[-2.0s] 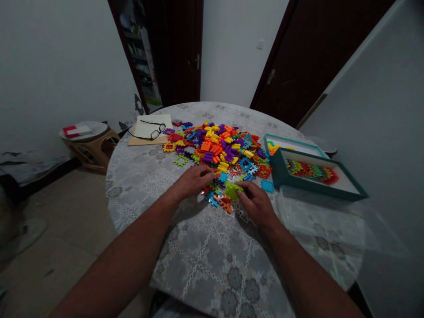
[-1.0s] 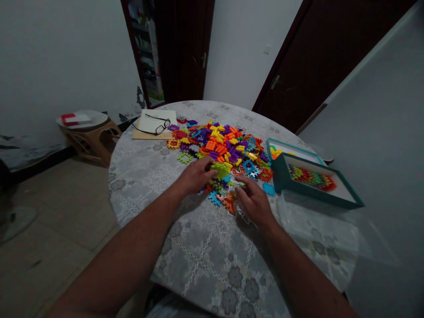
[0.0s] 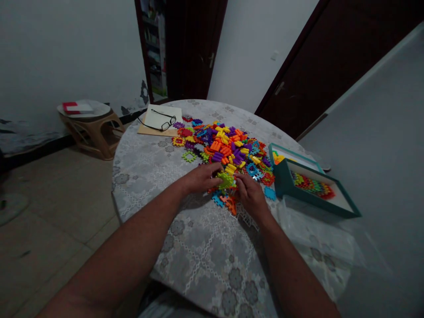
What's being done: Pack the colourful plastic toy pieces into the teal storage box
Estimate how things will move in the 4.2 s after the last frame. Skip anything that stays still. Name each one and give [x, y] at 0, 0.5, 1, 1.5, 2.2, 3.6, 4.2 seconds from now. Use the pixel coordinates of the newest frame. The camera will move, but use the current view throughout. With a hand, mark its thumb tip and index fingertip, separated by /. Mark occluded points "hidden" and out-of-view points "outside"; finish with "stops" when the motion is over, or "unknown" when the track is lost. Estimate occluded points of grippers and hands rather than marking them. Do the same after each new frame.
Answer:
stack of toy tiles with lime green end: [225, 180] [226, 184] [225, 178] [219, 174] [207, 151] [225, 183] [225, 183]
left hand: [220, 181]/[222, 179] [219, 184]/[228, 180] [222, 181]/[229, 178] [216, 173]/[220, 171] [203, 154]/[204, 151] [221, 183]/[224, 183] [219, 184]/[224, 185]
right hand: [237, 180]/[231, 177] [234, 183]/[229, 180] [227, 184]/[225, 174] [237, 180]/[233, 172] [229, 189]/[225, 185] [237, 185]/[241, 174] [237, 187]/[232, 176]

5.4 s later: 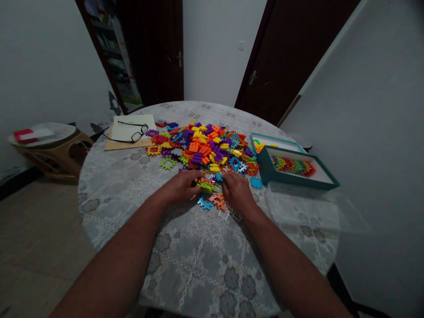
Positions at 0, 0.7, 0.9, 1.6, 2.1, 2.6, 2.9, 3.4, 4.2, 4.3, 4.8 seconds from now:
stack of toy tiles with lime green end: [206, 185] [208, 186] [207, 186] [202, 178] [202, 177] [202, 176] [201, 176] [201, 176] [210, 194] stops
light blue toy tile: [205, 203] [205, 203] [205, 203] [205, 203] [205, 203] [205, 203] [208, 199] [214, 189] [222, 184] [218, 186] [212, 187]
left hand: [200, 189]/[206, 183] [203, 188]/[211, 182] [201, 188]/[209, 183] [198, 182]/[200, 175] [197, 180]/[200, 173] [197, 180]/[200, 169] [196, 180]/[198, 170] [197, 179]/[199, 171] [203, 197]/[207, 191] [203, 198]/[207, 193] [202, 202]/[213, 190]
right hand: [225, 183]/[220, 179] [220, 181]/[215, 176] [217, 182]/[210, 178] [209, 214]/[209, 206] [211, 204]/[208, 203] [209, 204]/[208, 199] [206, 209]/[207, 198] [218, 185]/[216, 190] [227, 181]/[224, 185] [223, 184]/[221, 187] [216, 190]/[210, 189]

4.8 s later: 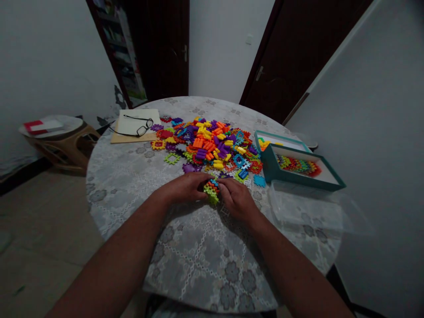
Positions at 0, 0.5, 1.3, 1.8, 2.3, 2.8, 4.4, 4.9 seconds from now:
stack of toy tiles with lime green end: [212, 190] [213, 187] [252, 170] [314, 165] [314, 167] [314, 169] hidden [314, 169]
right hand: [219, 186]/[213, 184] [208, 195]/[210, 180] [242, 172]/[248, 165] [311, 165]/[318, 164] unknown

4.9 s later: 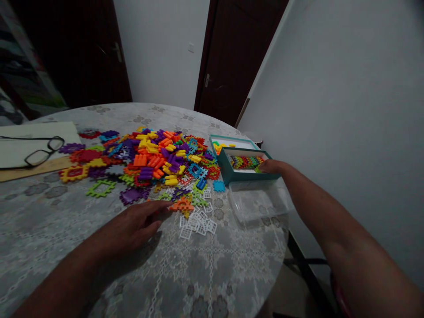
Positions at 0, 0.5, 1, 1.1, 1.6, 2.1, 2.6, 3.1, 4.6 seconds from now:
stack of orange and green toy tiles: [182, 206] [182, 206] [182, 206] [182, 206] [180, 209] [176, 211] [177, 215] [177, 213] [175, 220]
left hand: [160, 224]/[172, 207] [161, 222]/[172, 207] [162, 211]/[168, 203] [163, 211]/[170, 204] [171, 217]/[177, 208] [170, 216]/[176, 206] [170, 216]/[180, 203] [173, 216]/[180, 206] [170, 225]/[164, 225]

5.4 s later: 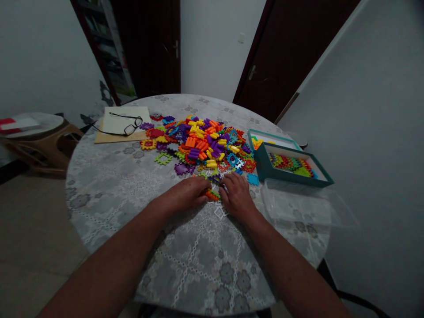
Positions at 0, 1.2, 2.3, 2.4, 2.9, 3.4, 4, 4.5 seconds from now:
stack of orange and green toy tiles: [212, 193] [212, 197] [213, 198] [213, 197] [212, 197] [220, 202] [222, 207] [219, 201]
left hand: [206, 197]/[206, 197] [208, 200]/[210, 195] [209, 201]/[207, 197] [209, 201]/[208, 194] [208, 200]/[207, 197] [212, 205]/[221, 199] [214, 208]/[222, 199] [214, 206]/[219, 194]
right hand: [221, 189]/[219, 184] [222, 195]/[217, 193] [229, 181]/[227, 183] [229, 183]/[227, 185] [221, 193]/[214, 194] [222, 188]/[215, 189] [208, 180]/[206, 175] [212, 181]/[209, 178]

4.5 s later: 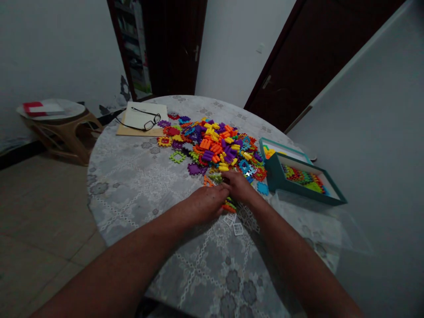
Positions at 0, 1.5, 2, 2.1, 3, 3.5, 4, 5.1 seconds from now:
stack of orange and green toy tiles: [229, 205] [230, 209] [230, 209] [230, 210] [228, 199] [229, 199] [226, 195] [223, 194]
right hand: [223, 184]/[220, 181] [214, 182]/[204, 184] [213, 185]/[207, 183] [212, 185]/[206, 183] [234, 194]/[232, 197] [240, 199]/[230, 192] [226, 205]/[223, 189] [226, 204]/[224, 186]

